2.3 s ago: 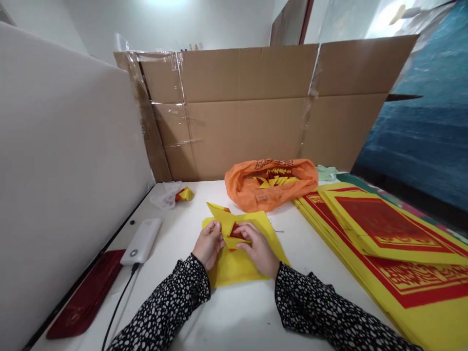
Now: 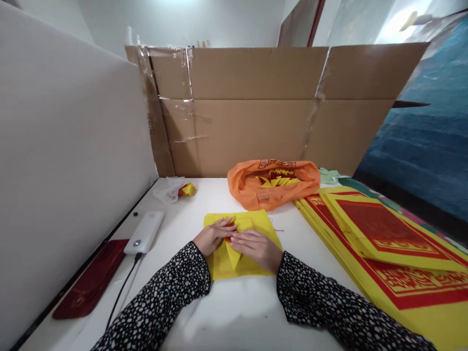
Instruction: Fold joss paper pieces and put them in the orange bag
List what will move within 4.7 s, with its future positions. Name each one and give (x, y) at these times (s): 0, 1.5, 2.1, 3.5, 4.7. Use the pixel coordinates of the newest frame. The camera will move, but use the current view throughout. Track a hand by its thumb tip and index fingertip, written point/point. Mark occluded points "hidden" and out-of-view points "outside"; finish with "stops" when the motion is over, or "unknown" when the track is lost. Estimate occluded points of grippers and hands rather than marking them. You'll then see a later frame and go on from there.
folded yellow joss paper with orange foil: (232, 244) (236, 235) (231, 233) (227, 224) (255, 183)
left hand: (229, 240)/(236, 234) (232, 233)/(226, 234) (227, 236)/(226, 223) (229, 223)/(229, 221) (227, 237)/(230, 226)
right hand: (241, 248)/(227, 249) (224, 283)/(227, 247) (228, 285)/(227, 252) (231, 229)/(236, 235) (248, 171)/(249, 170)

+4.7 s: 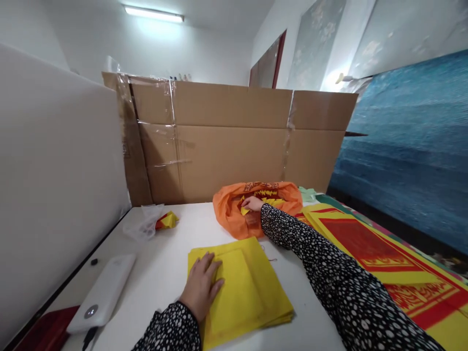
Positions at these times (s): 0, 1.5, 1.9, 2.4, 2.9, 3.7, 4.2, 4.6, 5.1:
folded yellow joss paper with orange foil: (245, 210) (261, 206) hidden hidden hidden hidden hidden hidden hidden
yellow joss paper sheet with orange foil: (238, 288) (238, 288) (238, 288) (241, 288) (247, 288) (237, 279) (235, 276) stops
left hand: (219, 280)/(222, 264) (219, 282)/(222, 265) (225, 291)/(224, 264) (226, 344)/(237, 300) (226, 317)/(225, 327) (237, 300)/(241, 274) (233, 299)/(240, 274) (234, 295)/(238, 273) (235, 302)/(237, 273)
right hand: (237, 197)/(238, 195) (256, 201)/(258, 196) (258, 200)/(262, 190) (261, 291)/(253, 278) (271, 322)/(262, 304) (250, 257)/(253, 260) (249, 255)/(254, 258) (250, 253)/(252, 250) (240, 347)/(236, 289)

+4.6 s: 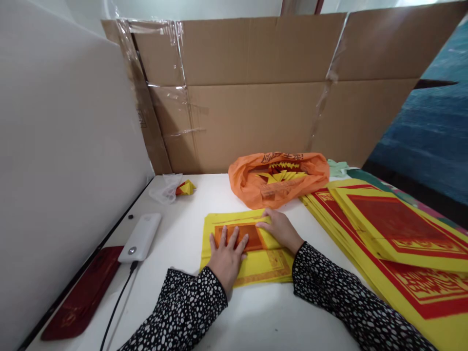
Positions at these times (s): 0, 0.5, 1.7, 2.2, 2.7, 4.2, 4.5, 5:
left hand: (242, 252)/(248, 235) (243, 257)/(247, 235) (247, 248)/(242, 224) (246, 247)/(239, 221) (244, 244)/(244, 225) (219, 257)/(230, 245) (211, 254)/(226, 243) (213, 250)/(216, 250)
right hand: (260, 220)/(263, 217) (245, 288)/(245, 247) (263, 228)/(263, 215) (269, 224)/(269, 217) (272, 226)/(271, 214) (262, 288)/(264, 253) (258, 262)/(256, 241) (238, 258)/(235, 259)

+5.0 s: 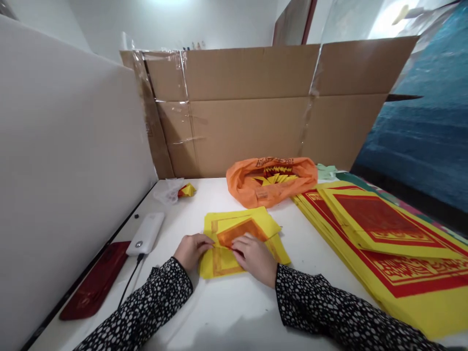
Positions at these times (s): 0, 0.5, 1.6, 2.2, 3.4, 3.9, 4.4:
left hand: (211, 243)/(215, 244) (224, 252)/(234, 242) (225, 251)/(232, 238) (238, 273)/(239, 244) (223, 250)/(238, 245) (228, 246)/(232, 245) (219, 235)/(225, 235)
right hand: (234, 250)/(231, 251) (237, 241)/(227, 236) (238, 240)/(230, 237) (245, 258)/(240, 248) unknown

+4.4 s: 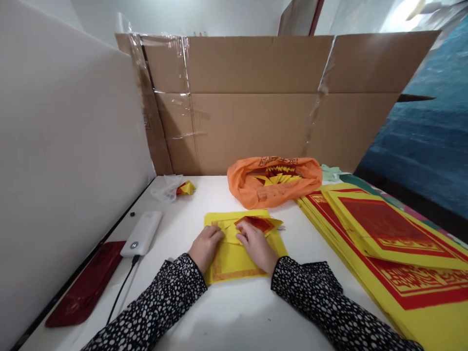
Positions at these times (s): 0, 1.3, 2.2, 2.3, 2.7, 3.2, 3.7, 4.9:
yellow joss paper sheet with orange foil: (249, 227) (253, 226) (248, 225) (244, 221) (237, 233) stops
left hand: (219, 238)/(226, 237) (236, 263)/(240, 241) (237, 233)/(245, 213) (233, 224)/(240, 210) (230, 241)/(233, 237) (229, 227)/(234, 226) (229, 225)/(231, 224) (242, 227)/(238, 220)
right hand: (240, 234)/(236, 231) (242, 237)/(235, 238) (258, 222)/(257, 214) (258, 219)/(256, 217) (253, 235)/(249, 233) (240, 243)/(238, 226) (241, 241)/(238, 225) (243, 255)/(235, 232)

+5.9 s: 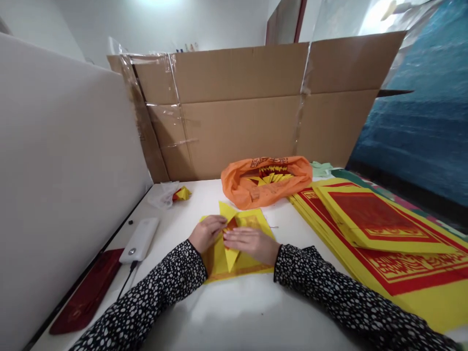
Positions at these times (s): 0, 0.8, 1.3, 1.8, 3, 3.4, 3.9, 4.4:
yellow joss paper sheet with orange foil: (230, 233) (231, 233) (234, 234) (233, 233) (232, 233) (229, 233) (222, 229) (233, 246)
left hand: (223, 227)/(229, 229) (227, 238)/(225, 244) (229, 236)/(224, 240) (228, 236)/(225, 239) (224, 235)/(224, 228) (226, 241)/(224, 221) (218, 227)/(223, 227) (230, 250)/(234, 240)
right hand: (236, 246)/(222, 246) (237, 241)/(232, 234) (226, 282)/(229, 250) (224, 282)/(228, 252) (231, 267)/(234, 248) (228, 229)/(224, 212) (228, 226)/(223, 229) (242, 257)/(234, 260)

